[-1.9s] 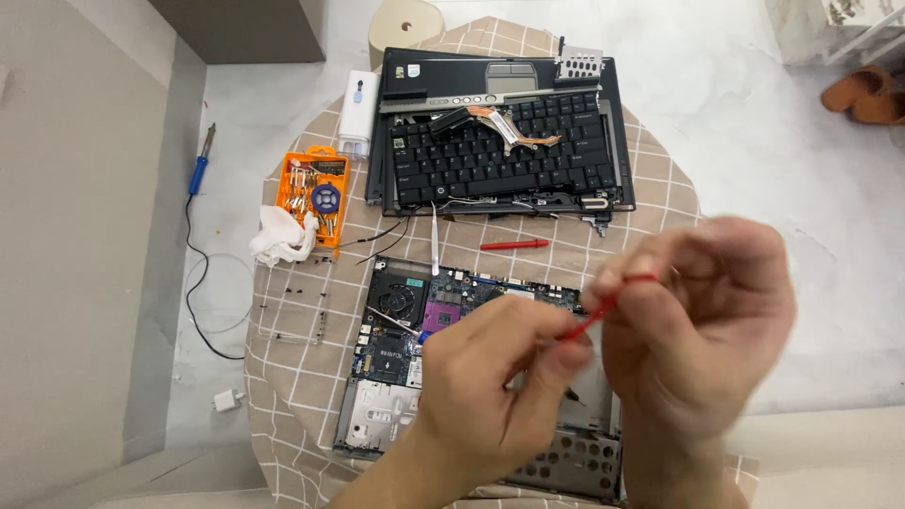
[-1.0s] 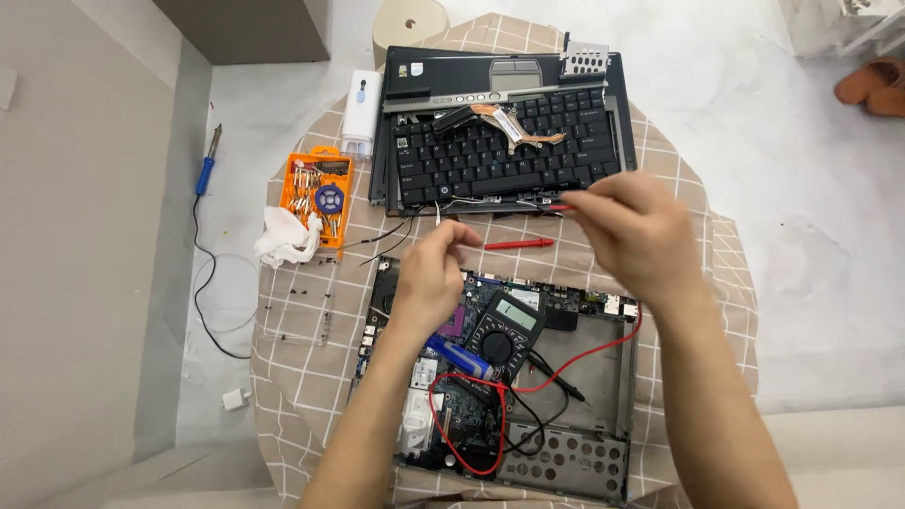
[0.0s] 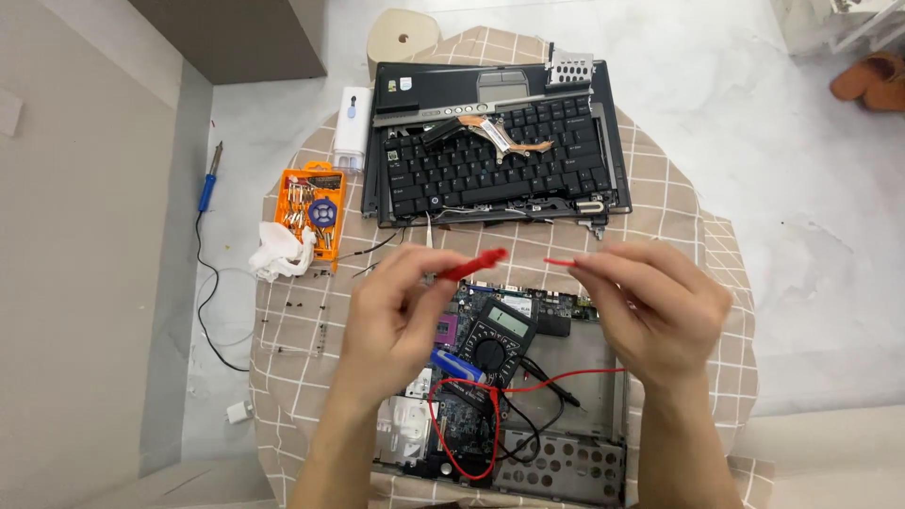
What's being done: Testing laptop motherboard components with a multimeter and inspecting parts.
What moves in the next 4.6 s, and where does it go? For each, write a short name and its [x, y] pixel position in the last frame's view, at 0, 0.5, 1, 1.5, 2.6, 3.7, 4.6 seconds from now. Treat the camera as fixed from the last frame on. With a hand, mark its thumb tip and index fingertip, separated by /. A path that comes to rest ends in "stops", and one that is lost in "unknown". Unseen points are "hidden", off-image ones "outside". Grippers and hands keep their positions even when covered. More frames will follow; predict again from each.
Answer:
red multimeter probe handle: [470, 266] [412, 276] [394, 292] [398, 310] [420, 320] [442, 325] [423, 278]
red test lead wire: [566, 375] [527, 395] [520, 397] [525, 400] [550, 396] [558, 407] [550, 388]
left hand: [453, 277]/[471, 262] [433, 303]/[406, 241] [429, 307]/[405, 290] [441, 315]/[408, 300] [470, 330]/[433, 311] [482, 335]/[466, 317] [447, 275]/[441, 271]
right hand: [577, 255]/[577, 260] [525, 316]/[530, 310] [521, 318]/[520, 313] [531, 320]/[528, 316] [544, 336]/[522, 313] [524, 340]/[541, 292] [527, 272]/[541, 268]

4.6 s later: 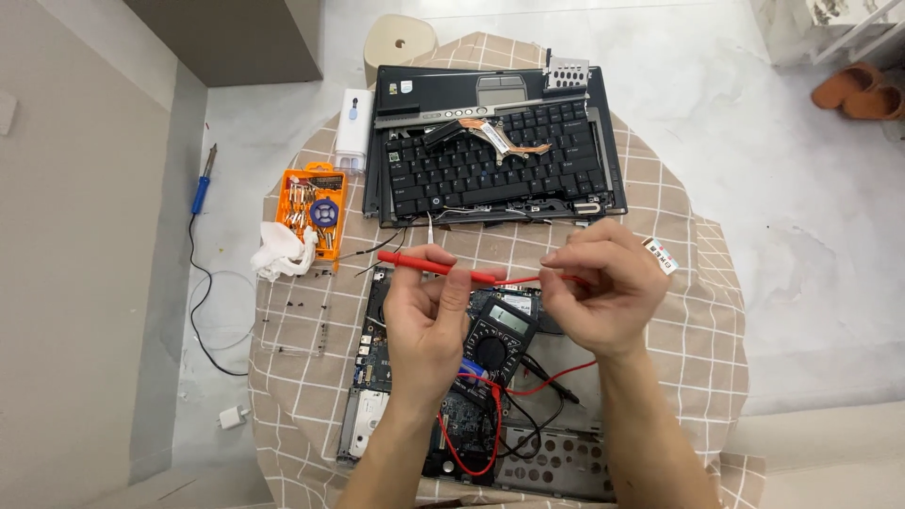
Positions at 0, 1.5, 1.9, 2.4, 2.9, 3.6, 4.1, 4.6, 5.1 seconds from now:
red multimeter probe handle: [438, 267] [445, 266] [412, 252] [426, 255] [431, 260] [430, 255] [443, 266] [448, 263] [477, 251]
red test lead wire: [559, 376] [539, 399] [544, 393] [548, 395] [547, 397] [548, 395] [546, 397] [547, 399] [553, 394]
left hand: [459, 267]/[452, 263] [482, 256]/[476, 240] [439, 249]/[446, 245] [453, 250]/[454, 244] [462, 252]/[462, 245] [464, 252]/[462, 248] [444, 251]/[453, 243] [464, 252]/[491, 255] [420, 259]/[407, 244]
right hand: [535, 264]/[549, 260] [487, 220]/[489, 237] [474, 256]/[478, 259] [475, 254]/[476, 252] [477, 250]/[474, 250] [471, 259]/[464, 247] [478, 258]/[460, 229] [470, 260]/[459, 238] [488, 239]/[471, 250]

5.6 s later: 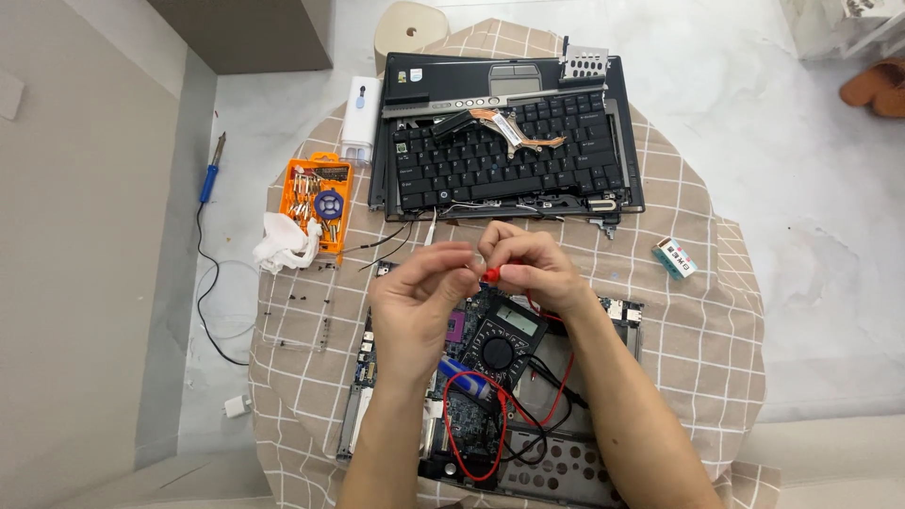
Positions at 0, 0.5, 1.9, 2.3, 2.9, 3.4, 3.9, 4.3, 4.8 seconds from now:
red multimeter probe handle: [493, 276] [504, 271] [505, 279] [502, 277] [506, 271] [507, 245] hidden hidden hidden
left hand: [471, 268]/[466, 255] [477, 266]/[480, 262] [495, 273]/[497, 281] [463, 265]/[468, 274] [390, 240]/[403, 244] [293, 204]/[289, 204] [474, 280]/[477, 275] [480, 287]/[479, 284] [485, 284]/[491, 277]
right hand: [498, 273]/[489, 283] [508, 269]/[504, 286] [506, 275]/[502, 290] [505, 272]/[501, 290] [510, 269]/[503, 283] [518, 243]/[501, 253] [489, 270]/[467, 272] [495, 253]/[458, 223] [490, 281]/[474, 270]

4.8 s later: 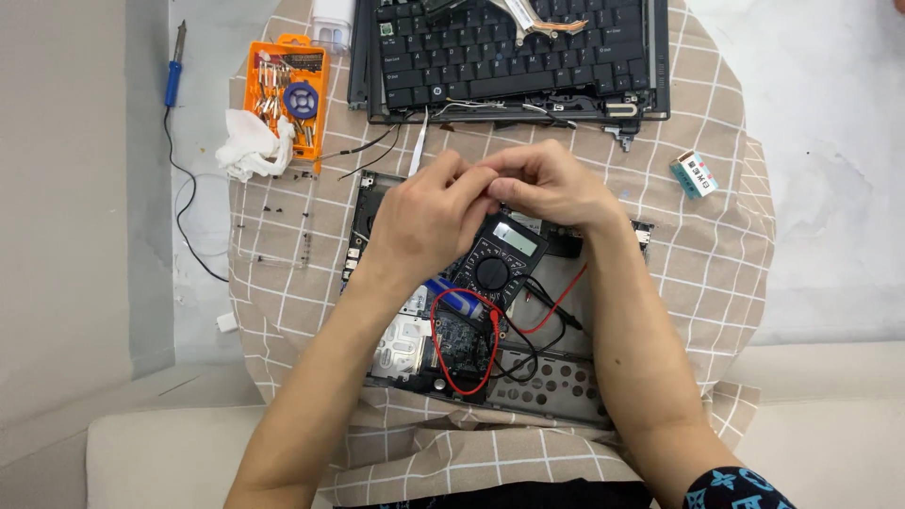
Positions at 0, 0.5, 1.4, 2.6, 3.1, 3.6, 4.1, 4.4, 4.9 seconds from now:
red multimeter probe handle: hidden [536, 168] [539, 174] [545, 188] [526, 189] [500, 178] [481, 180] [496, 188] [472, 184]
red test lead wire: [554, 305] [583, 266] [589, 263] [574, 280] [574, 278] [571, 282] [560, 290] [560, 293] [561, 298]
left hand: [485, 194]/[493, 185] [538, 308]/[537, 314] [552, 294]/[558, 297] [487, 226]/[487, 217] [508, 216]/[496, 221] [470, 198]/[459, 197] [457, 202]/[437, 181] [466, 217]/[455, 210] [440, 199]/[440, 203]
right hand: [491, 192]/[473, 180] [565, 148]/[557, 142] [574, 152]/[562, 146] [575, 165]/[557, 160] [562, 169]/[548, 162] [527, 165]/[522, 152] [513, 171]/[508, 159] [521, 169]/[513, 159] [503, 173]/[499, 161]

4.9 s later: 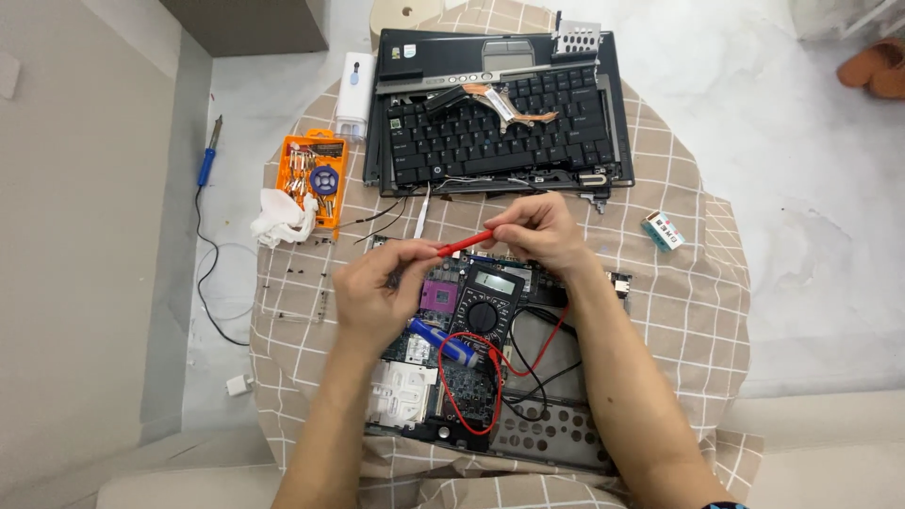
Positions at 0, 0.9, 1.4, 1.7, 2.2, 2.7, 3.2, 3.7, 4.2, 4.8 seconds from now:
red multimeter probe handle: [465, 242] [428, 267] [430, 275] [456, 288] [625, 309] [825, 297] [768, 274] [538, 222] [490, 253] [481, 253]
red test lead wire: [549, 339] [530, 331] [519, 325] [525, 327] [546, 320] [623, 365] [664, 358] [546, 320] [543, 341] [537, 345]
black multimeter probe with lead: [552, 320] [552, 320] [552, 320] [552, 320] [552, 320] [552, 320] [607, 355] [523, 313] [393, 226] [358, 242]
left hand: [439, 254]/[438, 257] [406, 275]/[412, 269] [421, 292]/[428, 278] [453, 301]/[456, 285] [505, 349]/[509, 334] [524, 300]/[537, 285] [575, 341]/[583, 341] [516, 315]/[525, 312] [353, 235]/[365, 233] [353, 248]/[364, 234]
right hand: [492, 233]/[488, 223] [482, 257]/[479, 256] [462, 263]/[469, 259] [534, 267]/[560, 230] [613, 312]/[608, 300] [809, 302]/[826, 286] [742, 260]/[758, 262] [514, 216]/[540, 219] [466, 251]/[485, 248] [461, 254]/[470, 251]

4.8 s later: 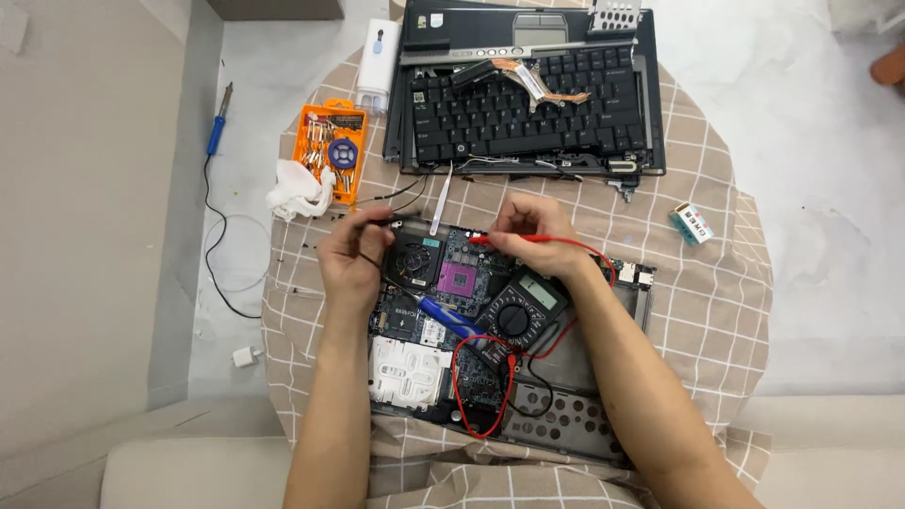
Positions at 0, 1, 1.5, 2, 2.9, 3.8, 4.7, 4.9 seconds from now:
red multimeter probe handle: [506, 239] [495, 225] [490, 225] [491, 220] [491, 212] [492, 226] stops
black digital multimeter: [516, 318] [516, 318] [516, 318] [532, 308] [525, 311] [512, 314] stops
black multimeter probe with lead: [382, 221] [416, 232] [415, 233] hidden hidden [421, 234] stops
left hand: [377, 227]/[387, 213] [421, 216]/[404, 220] [425, 223]/[406, 224] [521, 330]/[511, 312] [511, 315]/[523, 308] [432, 215]/[432, 233] stops
right hand: [486, 239]/[495, 236] [480, 229]/[492, 223] [475, 228]/[477, 220] [473, 217]/[474, 235] [490, 203]/[463, 215] [476, 211]/[472, 235] stops

